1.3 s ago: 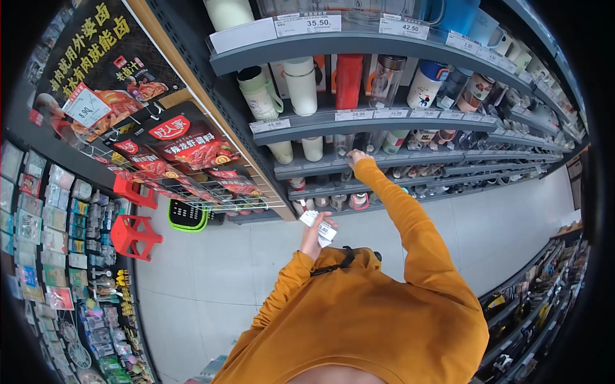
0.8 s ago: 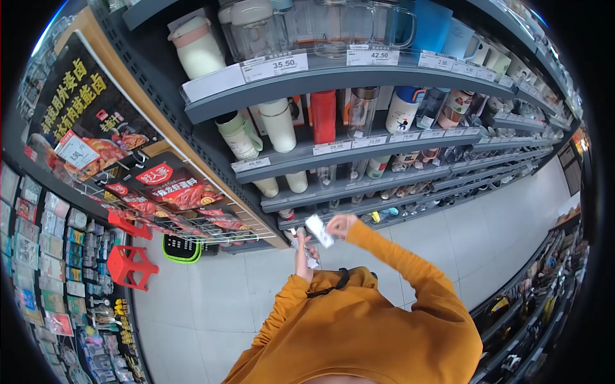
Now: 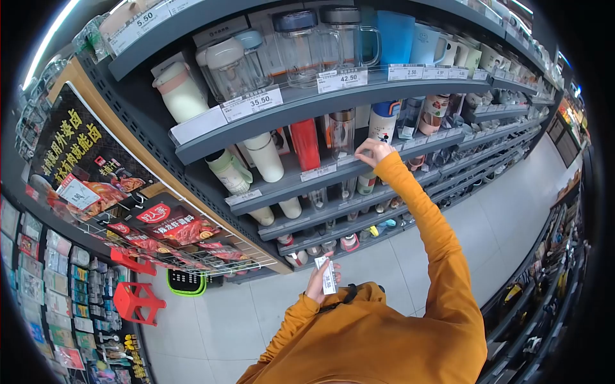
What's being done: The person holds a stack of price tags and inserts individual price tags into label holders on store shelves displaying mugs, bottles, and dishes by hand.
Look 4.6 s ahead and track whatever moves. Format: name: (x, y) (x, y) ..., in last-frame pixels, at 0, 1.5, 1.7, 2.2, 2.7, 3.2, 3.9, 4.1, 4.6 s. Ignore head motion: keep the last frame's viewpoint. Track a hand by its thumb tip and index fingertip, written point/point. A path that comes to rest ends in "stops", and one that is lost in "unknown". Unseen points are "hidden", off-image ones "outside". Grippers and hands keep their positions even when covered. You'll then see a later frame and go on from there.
stack of white price tags: (327, 276) (419, 255) (444, 233) (447, 221) (445, 194) (446, 171) (422, 183) (424, 178) (417, 204)
white 2.80 price tag: (405, 72) (419, 61) (432, 170) hidden hidden hidden hidden hidden hidden
white 4.80 price tag: (458, 73) (458, 73) (458, 73) (458, 73) (461, 64) (449, 178) hidden hidden hidden
white price tag: (436, 137) (436, 137) (436, 137) (436, 137) (436, 137) (436, 137) (438, 135) (427, 190) hidden
left hand: (326, 260)/(331, 253) (415, 242)/(427, 244) (437, 222)/(446, 213) (445, 209)/(446, 201) (445, 184)/(447, 184) (446, 163)/(452, 166) (418, 174)/(418, 171) (423, 170)/(423, 169) (418, 195)/(418, 196)
right hand: (359, 156)/(361, 155) (450, 68)/(449, 65) (459, 166)/(455, 164) (484, 138)/(480, 133) (475, 66)/(473, 63) (455, 180)/(452, 182) (456, 137)/(456, 136) (438, 187)/(436, 189) (419, 178)/(419, 175)

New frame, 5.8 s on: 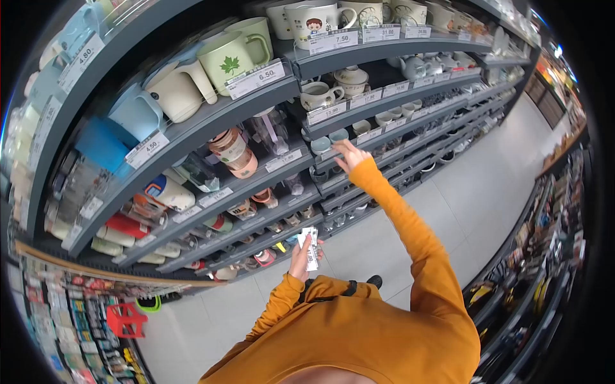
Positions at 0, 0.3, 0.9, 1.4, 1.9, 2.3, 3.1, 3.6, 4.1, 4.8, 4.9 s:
stack of white price tags: (309, 248) (344, 261) (374, 257) (402, 226) (403, 202) (412, 179) (443, 193) (446, 205) (434, 208) (441, 229) (441, 227)
white price tag: (330, 154) (333, 154) (374, 224) hidden hidden hidden hidden hidden hidden hidden hidden
white 31.00 price tag: (381, 34) (381, 34) (381, 34) (381, 34) (383, 33) (382, 32) (440, 198) hidden hidden hidden hidden
white 39.50 price tag: (396, 88) (396, 88) (396, 88) (396, 88) (396, 88) (396, 88) (396, 88) (401, 80) (445, 214) hidden hidden
left hand: (307, 236)/(311, 230) (342, 249)/(339, 243) (363, 249)/(366, 243) (403, 217)/(402, 216) (401, 191)/(404, 190) (410, 167)/(410, 165) (438, 188)/(433, 181) (442, 197)/(436, 192) (434, 203)/(429, 200) (436, 220)/(432, 216) (438, 219)/(434, 215)
right hand: (338, 159)/(338, 149) (341, 148)/(343, 145) (388, 219)/(383, 213) (441, 91)/(437, 83) (404, 26)/(402, 25) (405, 22)/(400, 21) (454, 161)/(449, 164) (420, 77)/(417, 76) (456, 204)/(452, 206) (416, 121)/(412, 114) (411, 120)/(408, 113)

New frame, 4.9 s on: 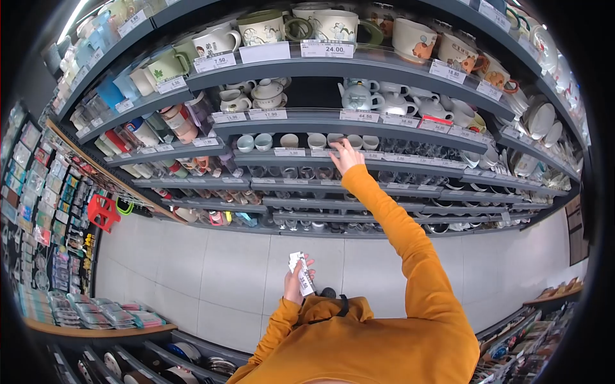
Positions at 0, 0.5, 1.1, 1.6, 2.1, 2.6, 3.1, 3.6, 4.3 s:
stack of white price tags: (302, 273) (305, 262) (301, 244) (287, 219) (294, 203) (310, 201) (329, 208) (370, 235) (430, 249)
white 2.50 price tag: hidden hidden hidden hidden hidden (406, 152) (339, 213) hidden hidden
white price tag: (461, 132) (461, 132) (461, 132) (461, 132) (461, 132) (461, 132) (461, 132) (461, 132) (443, 222)
left hand: (299, 261)/(306, 257) (301, 249)/(310, 245) (296, 231)/(307, 230) (287, 205)/(297, 205) (296, 190)/(307, 192) (315, 189)/(324, 193) (329, 197)/(335, 200) (373, 222)/(378, 221) (429, 236)/(434, 235)
right hand: (333, 153)/(334, 145) (337, 147)/(340, 145) (334, 202)/(337, 197) (332, 176)/(335, 172) (375, 152)/(378, 146) (402, 157)/(405, 155) (346, 210)/(346, 212) (463, 132)/(465, 128) (451, 215)/(449, 215)

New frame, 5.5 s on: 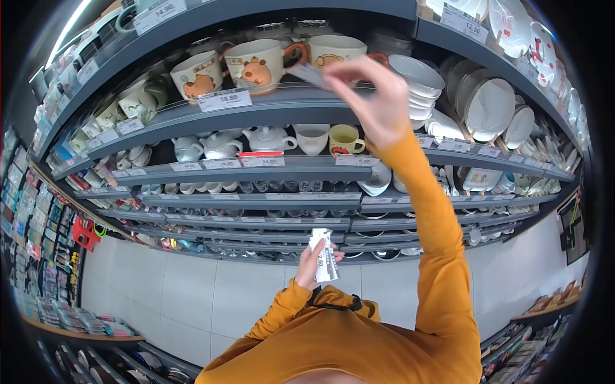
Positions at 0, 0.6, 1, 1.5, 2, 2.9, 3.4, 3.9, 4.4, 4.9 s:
stack of white price tags: (324, 254) (351, 262) (397, 287) (413, 283) (448, 270) (463, 265) (472, 244) (475, 230) (474, 220) (505, 241)
white 21.50 price tag: (310, 76) (351, 269) hidden hidden hidden hidden hidden hidden hidden hidden
white price tag: (376, 200) (376, 200) (376, 200) (404, 236) hidden hidden hidden hidden hidden hidden
white 15.80 price tag: (489, 151) (489, 151) (489, 151) (489, 151) (489, 151) (479, 271) (482, 244) hidden hidden hidden
white 16.50 price tag: hidden hidden hidden hidden hidden hidden hidden (486, 193) (482, 229) hidden
left hand: (321, 239)/(328, 234) (352, 248)/(355, 246) (400, 282)/(405, 284) (412, 280)/(414, 273) (450, 266)/(449, 261) (468, 265)/(455, 255) (476, 243)/(465, 228) (477, 227)/(475, 224) (476, 216)/(475, 218) (508, 236)/(506, 237)
right hand: (334, 82)/(333, 73) (381, 223)/(383, 221) (390, 198)/(392, 198) (424, 240)/(423, 241) (504, 190)/(503, 183) (470, 271)/(467, 276) (487, 230)/(485, 237) (489, 195)/(488, 195) (491, 216)/(489, 221) (544, 166)/(543, 162)

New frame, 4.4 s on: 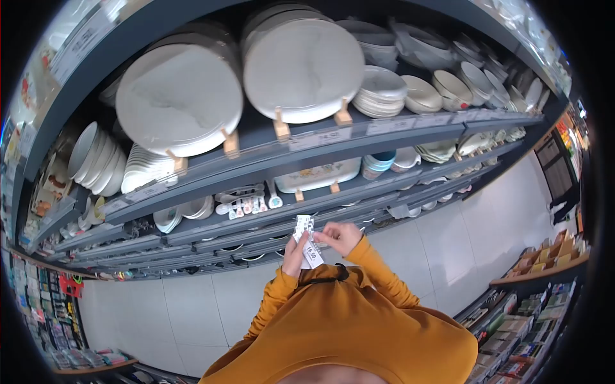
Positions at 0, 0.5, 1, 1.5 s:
stack of white price tags: (306, 237) (379, 259) (406, 281) (408, 252)
white 5.50 price tag: (432, 121) (428, 121) (453, 142) (412, 269)
left hand: (304, 232)/(311, 231) (382, 252)/(387, 248) (401, 274)/(407, 267) (407, 247)/(410, 244)
right hand: (317, 236)/(325, 239) (440, 123)/(440, 115) (476, 147)/(472, 143) (418, 252)/(420, 253)

